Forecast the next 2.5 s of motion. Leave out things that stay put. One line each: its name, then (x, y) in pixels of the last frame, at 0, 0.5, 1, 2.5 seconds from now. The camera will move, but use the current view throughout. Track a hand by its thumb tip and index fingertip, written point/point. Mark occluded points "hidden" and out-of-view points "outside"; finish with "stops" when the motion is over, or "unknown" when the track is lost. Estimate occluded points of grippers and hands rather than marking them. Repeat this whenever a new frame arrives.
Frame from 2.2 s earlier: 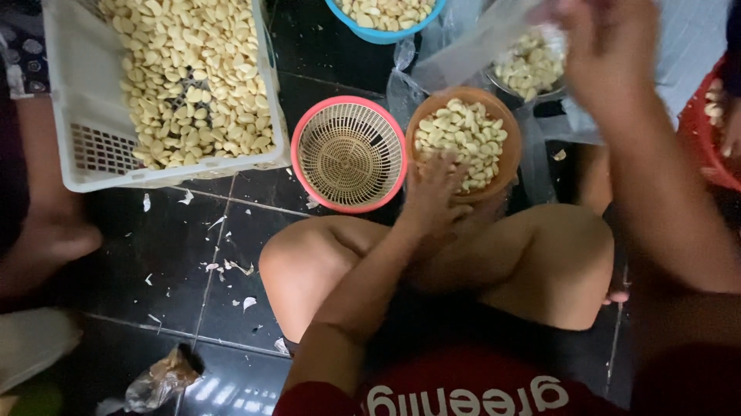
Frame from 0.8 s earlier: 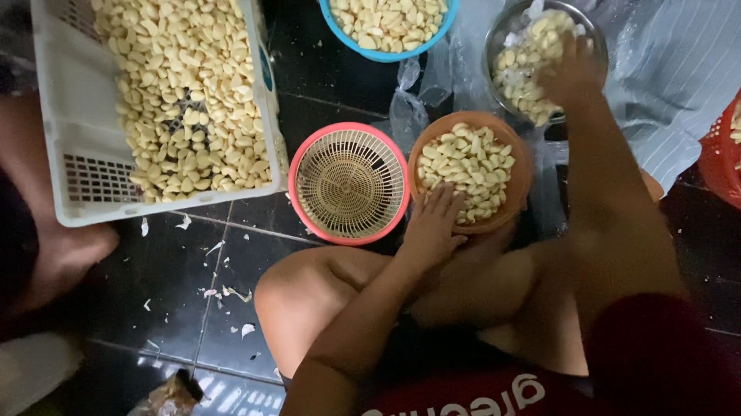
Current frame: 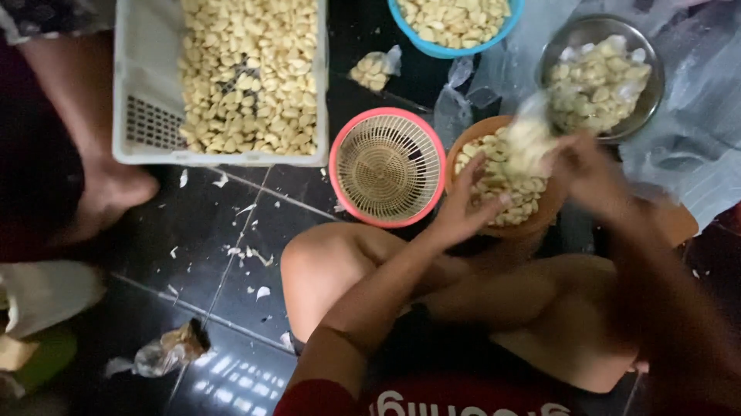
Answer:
small clear plastic garlic bag: (529, 141) (479, 212) (493, 232) (537, 176)
left hand: (508, 202)/(485, 157) (490, 226)/(488, 192) (506, 240)/(513, 216) (495, 204)/(485, 174)
right hand: (549, 156)/(557, 156) (466, 206)/(467, 172) (563, 152)/(554, 150) (576, 168)/(571, 180)

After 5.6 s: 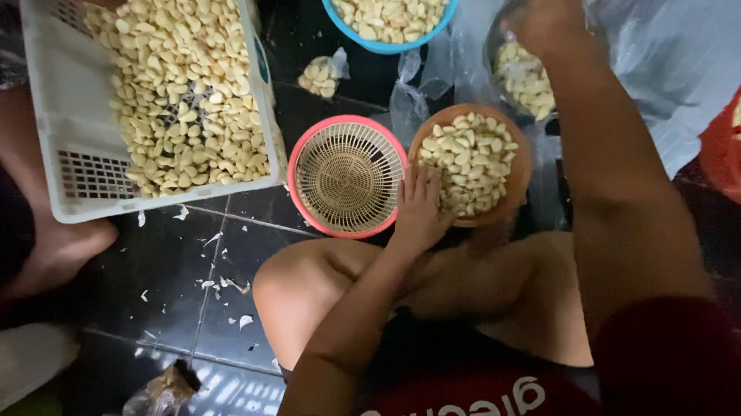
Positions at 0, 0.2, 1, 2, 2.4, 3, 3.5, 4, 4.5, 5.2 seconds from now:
small clear plastic garlic bag: hidden hidden hidden (566, 57) (501, 171) (484, 204) (474, 188) (533, 163) (533, 148) (535, 150)
left hand: (455, 209)/(437, 165) (457, 195)/(431, 159) (453, 183)/(428, 149) (440, 170)/(419, 142) (481, 214)/(456, 157) (480, 210)/(476, 188) (436, 174)/(474, 174) (481, 213)/(463, 164) (474, 213)/(441, 167) (470, 208)/(438, 163)

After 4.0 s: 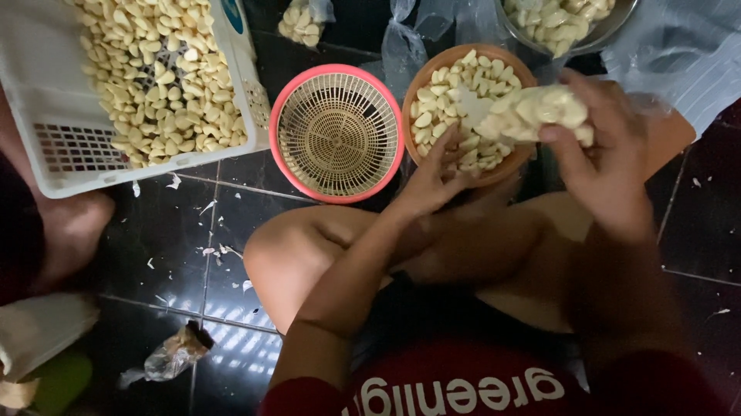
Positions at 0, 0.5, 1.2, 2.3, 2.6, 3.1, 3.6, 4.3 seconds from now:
small clear plastic garlic bag: (527, 114) (526, 97) (529, 99) hidden hidden hidden hidden hidden
left hand: (474, 174)/(456, 120) (470, 174)/(433, 123) (467, 168)/(430, 119) (469, 167)/(455, 125) (477, 176)/(472, 138) stops
right hand: (542, 128)/(562, 75) (557, 87)/(574, 37) (580, 55)/(571, 70) unknown

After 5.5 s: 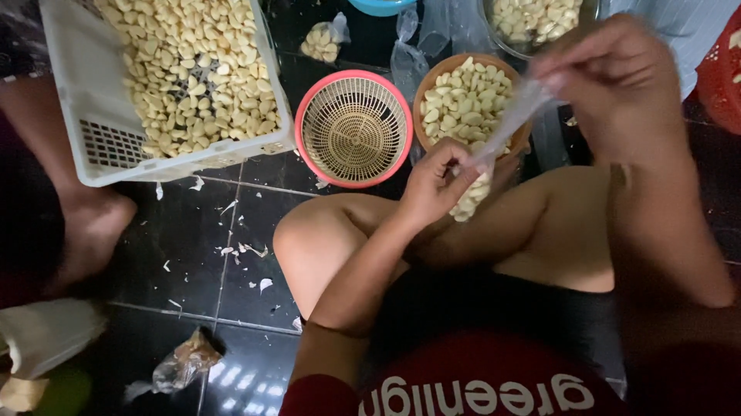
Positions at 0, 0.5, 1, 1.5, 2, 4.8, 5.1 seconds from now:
small clear plastic garlic bag: (480, 173) (465, 174) (490, 143) (506, 109) (527, 85) hidden hidden
left hand: (478, 169)/(466, 168) (439, 140)/(447, 145) (427, 125)/(426, 118) (459, 142)/(433, 113) (478, 154)/(440, 116) (488, 157)/(451, 113) (476, 145)/(437, 112)
right hand: (540, 77)/(565, 64) (457, 220)/(480, 176) (520, 177)/(537, 138) (533, 121)/(544, 77) (548, 79)/(563, 45) unknown

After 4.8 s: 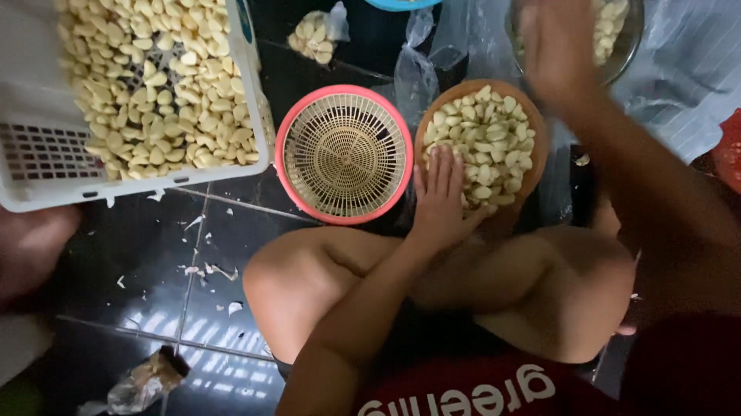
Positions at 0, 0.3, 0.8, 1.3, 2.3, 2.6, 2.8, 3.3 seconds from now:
small clear plastic garlic bag: hidden hidden hidden hidden (560, 70) (563, 73) (589, 84) (529, 257)
left hand: (491, 208)/(457, 154) (481, 198)/(443, 153) (474, 196)/(442, 153) (466, 193)/(439, 150) (477, 207)/(454, 154) (471, 202)/(450, 153) (471, 197)/(452, 153) (531, 283)/(523, 229)

